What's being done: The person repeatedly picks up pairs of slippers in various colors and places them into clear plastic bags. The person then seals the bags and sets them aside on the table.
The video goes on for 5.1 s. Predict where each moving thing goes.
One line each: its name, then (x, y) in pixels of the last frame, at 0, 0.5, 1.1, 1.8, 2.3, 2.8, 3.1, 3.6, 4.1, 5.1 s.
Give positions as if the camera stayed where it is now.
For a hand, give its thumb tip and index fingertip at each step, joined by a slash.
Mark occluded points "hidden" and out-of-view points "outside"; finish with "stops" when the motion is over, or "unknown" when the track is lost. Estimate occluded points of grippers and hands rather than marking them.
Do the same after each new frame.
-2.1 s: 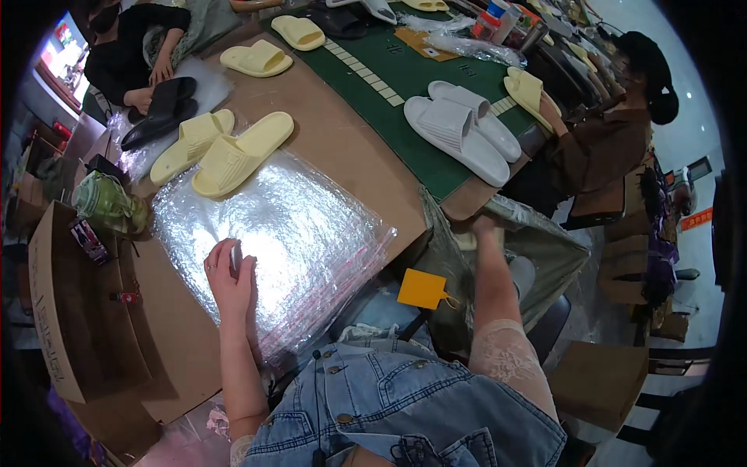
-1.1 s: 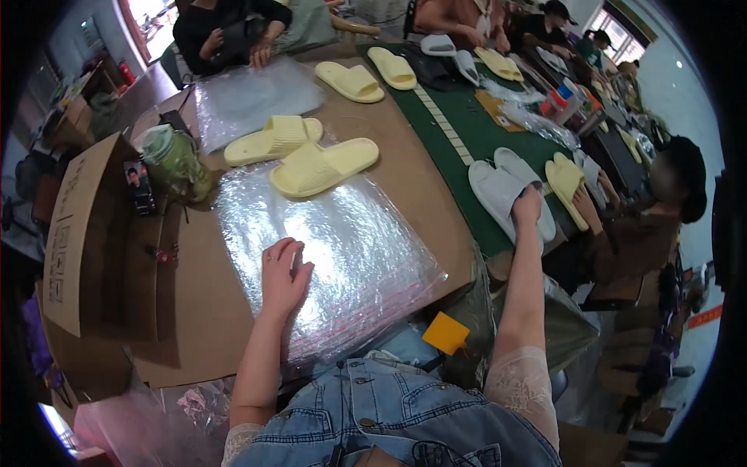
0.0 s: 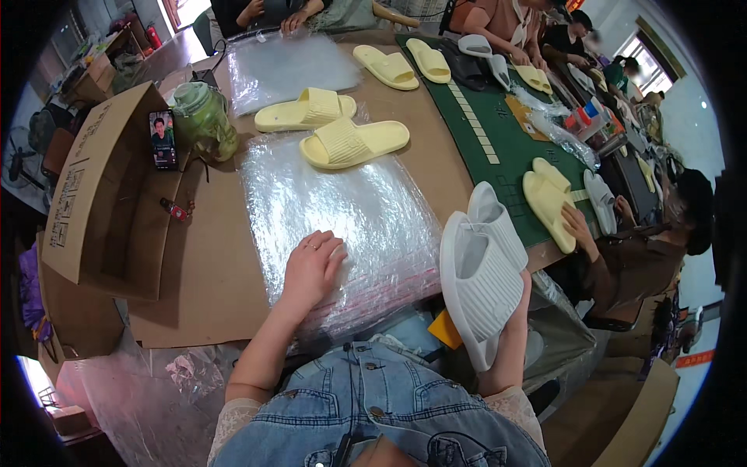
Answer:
pair of gray slippers: (482, 269) (429, 308) (408, 277) (406, 282) (373, 255) (403, 216) (381, 205) (386, 213) (377, 205) (456, 252)
clear plastic bag: (341, 231) (344, 234) (346, 240) (349, 238) (357, 244) (402, 233) (387, 226) (389, 228) (378, 223) (457, 264)
left hand: (340, 259)/(339, 242) (339, 240)/(338, 236) (373, 253)/(375, 245) (378, 271)/(384, 258) (413, 296)/(426, 282) (424, 371)/(452, 356) (405, 320)/(412, 301) (363, 249)/(358, 202) (363, 249)/(356, 201) (336, 215)/(321, 190)
right hand: (499, 273)/(496, 255) (445, 306)/(433, 291) (408, 277)/(415, 271) (411, 283)/(420, 280) (381, 264)/(389, 255) (410, 239)/(423, 234) (383, 205)/(395, 197) (444, 320)/(437, 318) (381, 214)/(401, 208) (473, 260)/(475, 254)

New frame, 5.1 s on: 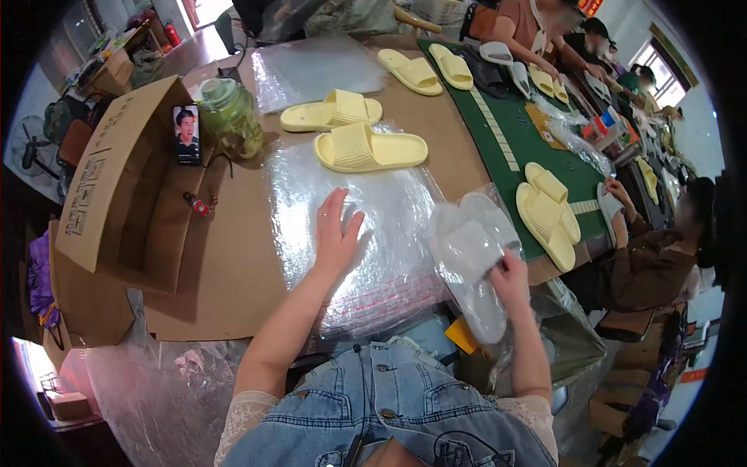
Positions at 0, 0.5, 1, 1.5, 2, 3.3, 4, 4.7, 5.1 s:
pair of gray slippers: (476, 257) (535, 361) (529, 332) hidden hidden hidden hidden hidden hidden
pair of yellow slippers: (549, 214) (549, 214) (549, 214) (549, 214) (495, 182) (492, 237) (434, 317) (424, 285) (378, 248)
clear plastic bag: (476, 269) (531, 368) (522, 340) hidden hidden hidden hidden hidden hidden
clear plastic bag: (353, 239) (353, 239) (353, 239) (353, 239) (353, 239) (353, 239) (367, 236) (369, 243) (376, 252)
left hand: (359, 216)/(345, 191) (344, 218)/(335, 195) (345, 220)/(336, 195) (349, 228)/(334, 200) (364, 227)/(348, 199) (370, 264)/(363, 219) (377, 243)/(377, 237) (425, 255)/(424, 248) (453, 311)/(461, 297)
right hand: (491, 265)/(494, 259) (543, 367)/(547, 367) (544, 315)/(545, 319) (542, 298)/(538, 298) (508, 188)/(519, 177) (503, 237)/(508, 240) (446, 306)/(437, 293) (426, 297)/(432, 292) (389, 265)/(395, 260)

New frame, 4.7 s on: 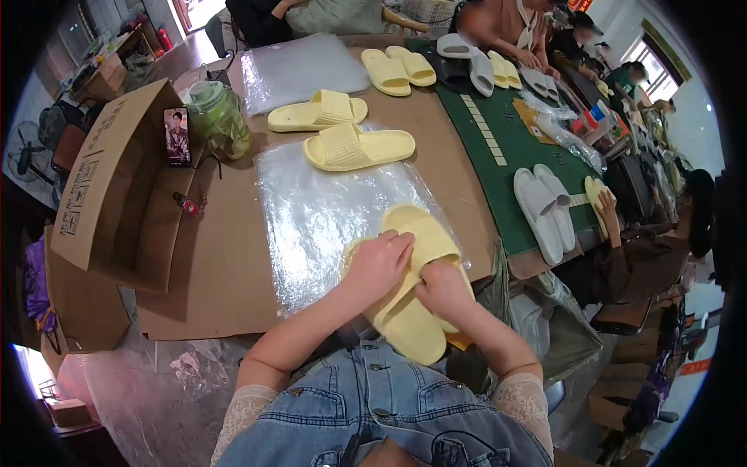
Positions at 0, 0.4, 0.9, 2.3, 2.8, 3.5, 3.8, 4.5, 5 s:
pair of yellow slippers: (411, 280) (364, 245) (378, 212) (387, 220) stops
clear plastic bag: (356, 239) (363, 248) (387, 233) stops
left hand: (411, 249)/(410, 242) (439, 305)/(447, 290) (420, 301)/(427, 269) (347, 246)/(338, 210) (348, 247)/(338, 211) (354, 258)/(343, 221) stops
right hand: (414, 292)/(420, 287) (377, 261)/(382, 256) (380, 210)/(392, 206) (441, 188)/(445, 190) (448, 155)/(449, 154) (394, 110)/(398, 111) (393, 111)/(394, 110) (364, 107)/(361, 102) (390, 128)/(393, 122)

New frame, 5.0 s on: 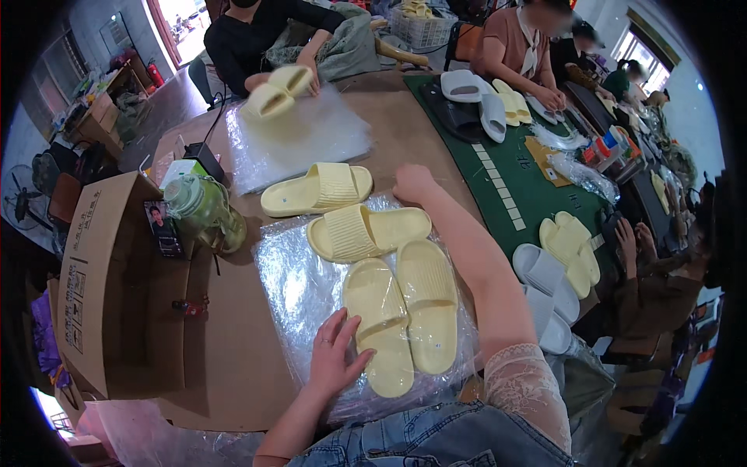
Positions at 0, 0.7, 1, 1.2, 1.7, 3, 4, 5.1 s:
pair of yellow slippers: (403, 315) (403, 315) (403, 315) (403, 315) (403, 315) (404, 307) (540, 361) hidden
pair of gray slippers: (545, 298) (545, 298) (545, 298) (545, 298) (545, 298) (545, 298) (545, 298) (526, 299)
clear plastic bag: (405, 327) (405, 327) (405, 327) (405, 327) (405, 327) (408, 323) (535, 374) hidden
thin plastic string: hidden (536, 204) (574, 205) (573, 205) (576, 207) hidden hidden hidden
left hand: (370, 353)/(356, 319) (362, 349)/(348, 312) (356, 349)/(342, 315) (350, 352)/(336, 317) (353, 351)/(339, 315) (361, 341)/(345, 308) (348, 337)/(338, 313) (378, 382)/(373, 341)
right hand: (398, 190)/(401, 181) (544, 169)/(546, 173) (589, 192)/(588, 194) (589, 201)/(589, 201) (584, 202)/(581, 202) (404, 305)/(416, 298) (551, 349)/(553, 351) (532, 279)/(532, 274)

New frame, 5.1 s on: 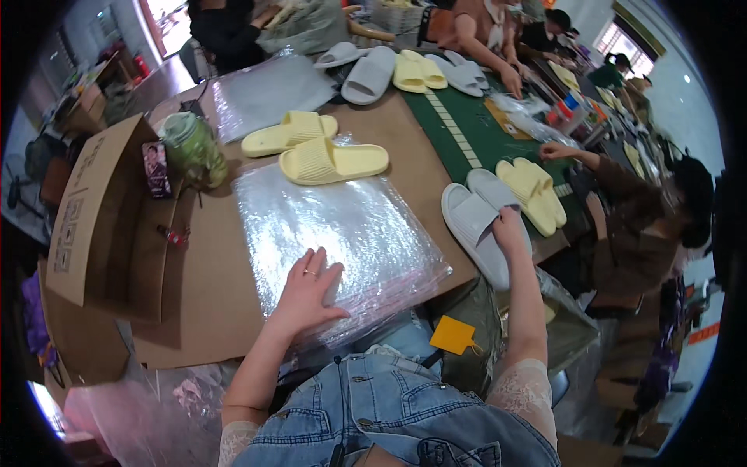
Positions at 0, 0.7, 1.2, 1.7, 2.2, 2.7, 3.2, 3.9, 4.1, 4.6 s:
pair of gray slippers: (486, 224) (452, 305) (407, 322) (394, 285) (374, 267) (384, 269) (381, 267) (358, 280) (345, 274) (370, 215)
clear plastic bag: (336, 245) (336, 245) (336, 254) (340, 252) (342, 251) (338, 254) (343, 248) (340, 257) (341, 260) (377, 231)
left hand: (345, 309)/(338, 265) (348, 288)/(343, 265) (342, 263)/(342, 259) (369, 272)/(372, 261) (361, 280)/(364, 268) (329, 283)/(337, 265) (316, 268)/(311, 243) (359, 298)/(366, 276) (382, 311)/(391, 292) (396, 319)/(407, 301)
right hand: (495, 218)/(496, 215) (459, 300)/(451, 286) (417, 314)/(404, 302) (396, 283)/(403, 280) (381, 266)/(389, 262) (394, 262)/(401, 260) (398, 258)/(402, 261) (363, 299)/(369, 294) (358, 286)/(365, 281) (366, 217)/(377, 210)

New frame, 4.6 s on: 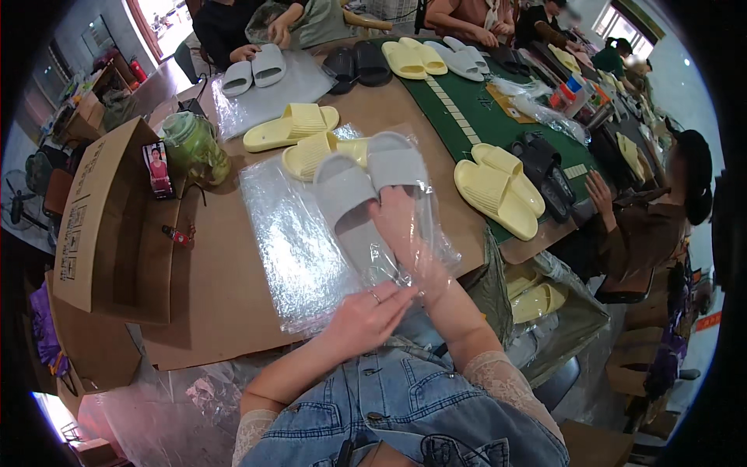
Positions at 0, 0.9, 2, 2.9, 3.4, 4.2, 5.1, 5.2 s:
pair of gray slippers: (376, 204) (371, 212) (576, 318) hidden hidden hidden hidden hidden
pair of yellow slippers: (500, 188) (500, 188) (500, 188) (500, 188) (497, 187) (482, 251) (404, 282) (387, 271)
clear plastic bag: (383, 219) (376, 228) (572, 333) hidden hidden hidden hidden hidden
left hand: (405, 308)/(416, 289) (341, 254)/(310, 224) (342, 266)/(316, 230) (337, 265)/(318, 234) (345, 263)/(328, 236) (325, 282)/(324, 270) (379, 261)/(379, 249) (384, 266)/(387, 254)
right hand: (372, 206)/(383, 199) (389, 221)/(403, 214) (583, 312)/(589, 312) (505, 289)/(505, 294) (507, 187)/(511, 179) (489, 251)/(492, 236) (397, 284)/(410, 279) (390, 272)/(403, 268)

